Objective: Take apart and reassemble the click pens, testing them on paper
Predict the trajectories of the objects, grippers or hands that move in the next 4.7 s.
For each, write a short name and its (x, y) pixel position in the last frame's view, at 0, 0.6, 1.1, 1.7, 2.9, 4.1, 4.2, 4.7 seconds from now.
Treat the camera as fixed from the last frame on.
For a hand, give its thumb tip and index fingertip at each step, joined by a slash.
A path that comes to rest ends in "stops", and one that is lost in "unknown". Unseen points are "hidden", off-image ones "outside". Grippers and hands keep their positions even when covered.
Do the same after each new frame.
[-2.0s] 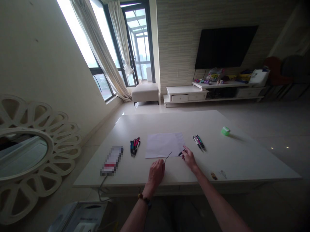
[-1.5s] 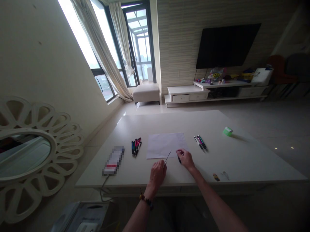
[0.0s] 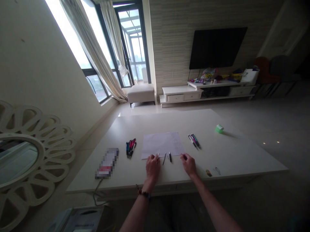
thin ink refill: (164, 159) (164, 159) (164, 159) (165, 157) (161, 150) (160, 153) stops
left hand: (158, 159)/(159, 155) (135, 165)/(135, 165) (160, 160)/(157, 160) (152, 159)/(153, 157) (157, 160)/(158, 156) (158, 159)/(159, 158) (159, 160)/(160, 158) (159, 160)/(161, 160)
right hand: (181, 154)/(181, 159) (190, 152)/(188, 158) (188, 152)/(186, 159) (164, 162)/(165, 163) (159, 153)/(158, 154) (167, 159)/(168, 158) (167, 158)/(167, 158) (169, 148)/(168, 147)

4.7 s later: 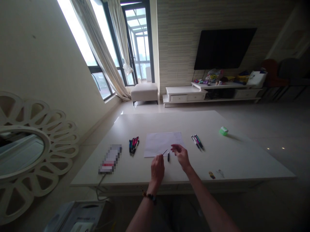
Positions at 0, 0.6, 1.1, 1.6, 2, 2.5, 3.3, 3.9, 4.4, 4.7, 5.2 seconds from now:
white click pen with black trim: (161, 156) (162, 156) (162, 156) (162, 156) (162, 156) (163, 157) (166, 159) stops
black pen grip section: (169, 157) (169, 157) (169, 157) (171, 151) (173, 147) (171, 147) (169, 157) (170, 157) stops
right hand: (173, 147)/(172, 146) (169, 148)/(169, 148) (165, 153)/(166, 152) (171, 147)/(171, 151) (177, 144)/(175, 146) (175, 145)/(173, 147) (171, 154)/(175, 162) stops

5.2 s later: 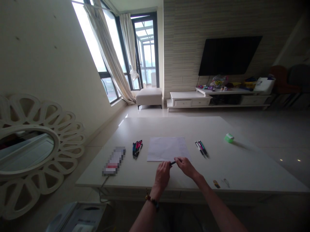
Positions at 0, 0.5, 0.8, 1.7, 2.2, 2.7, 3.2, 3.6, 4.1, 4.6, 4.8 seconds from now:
white click pen with black trim: (170, 164) (170, 163) (170, 163) (172, 164) (164, 162) (189, 149) (186, 137) stops
black pen grip section: (173, 162) (173, 163) (173, 163) (174, 163) (161, 156) (183, 152) (181, 141) stops
left hand: (170, 166)/(171, 165) (170, 167)/(171, 165) (170, 167)/(171, 165) (171, 167)/(172, 168) (166, 161)/(168, 162) (179, 166)/(182, 167) (163, 142)/(164, 143) stops
right hand: (175, 158)/(178, 166) (175, 159)/(178, 167) (175, 159)/(178, 167) (177, 159)/(179, 166) (175, 172)/(174, 164) (191, 148)/(190, 148) (192, 130)/(190, 138) (189, 131)/(189, 137) (191, 130)/(190, 136) (190, 130)/(189, 135) (187, 130)/(185, 132)

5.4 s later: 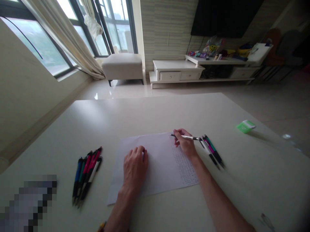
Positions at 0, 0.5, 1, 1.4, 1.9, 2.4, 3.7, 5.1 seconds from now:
white click pen with black trim: (186, 137) (187, 139) (186, 139) (179, 140) (179, 137) (187, 142) (182, 138) (205, 155)
black pen grip section: (174, 135) (177, 143) (176, 141) (173, 151) (187, 131) (175, 141) (179, 152) (211, 164)
left hand: (146, 152)/(145, 154) (146, 153)/(146, 154) (145, 152)/(145, 154) (145, 153)/(145, 154) (145, 153)/(145, 154) (146, 153)/(145, 154) (146, 153)/(145, 155) (126, 171)/(128, 167)
right hand: (179, 130)/(175, 134) (177, 138)/(175, 143) (176, 136)/(174, 140) (180, 135)/(174, 130) (180, 135)/(175, 132) (175, 135)/(171, 141) (176, 138)/(182, 127) (215, 164)/(212, 157)

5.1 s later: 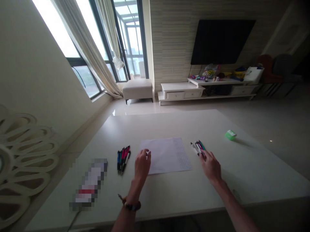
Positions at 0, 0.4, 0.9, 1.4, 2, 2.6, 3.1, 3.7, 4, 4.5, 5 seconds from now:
white click pen with black grip: (126, 162) (126, 162) (138, 165) (172, 169) (166, 172) (166, 174) (164, 173) (165, 175) (165, 175) (166, 176) (167, 178)
left hand: (149, 154)/(149, 154) (124, 174)/(122, 175) (138, 177)/(140, 181) (164, 188)/(160, 179) (164, 180)/(165, 177) (164, 179)/(164, 181) (162, 178)/(163, 179) (163, 179)/(164, 179) (163, 179)/(164, 179) (164, 180)/(165, 180) (165, 182)/(166, 181)
right hand: (201, 155)/(201, 152) (207, 176)/(205, 172) (199, 182)/(195, 180) (172, 183)/(169, 184) (172, 170)/(174, 183) (175, 171)/(174, 181) (173, 172)/(171, 177) (173, 174)/(172, 178) (173, 173)/(172, 177) (174, 174)/(174, 178) (174, 177)/(175, 177)

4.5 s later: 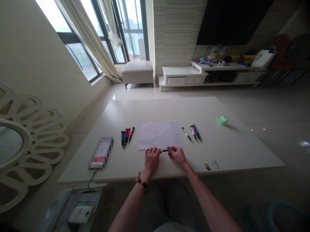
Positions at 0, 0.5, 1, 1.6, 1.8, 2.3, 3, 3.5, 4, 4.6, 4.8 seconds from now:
white click pen with black grip: (162, 151) (162, 152) (163, 154) (163, 155) (163, 154) (159, 154) (161, 156) (161, 157) (162, 155) (158, 156) (159, 156)
left hand: (160, 153)/(161, 153) (161, 154)/(161, 153) (161, 155)/(162, 155) (163, 158)/(163, 155) (163, 157)/(162, 155) (159, 156)/(159, 156) (161, 157)/(162, 158) (162, 157)/(163, 159) (163, 157)/(166, 156) (161, 156)/(162, 158) (164, 156)/(165, 157)
right hand: (168, 148)/(169, 151) (168, 150)/(169, 151) (169, 153)/(170, 150) (172, 153)/(171, 151) (171, 152)/(171, 147) (168, 151)/(168, 148) (166, 149)/(165, 148) (166, 148)/(165, 147) (168, 146)/(167, 144) (172, 145)/(170, 141) (166, 150)/(165, 148)

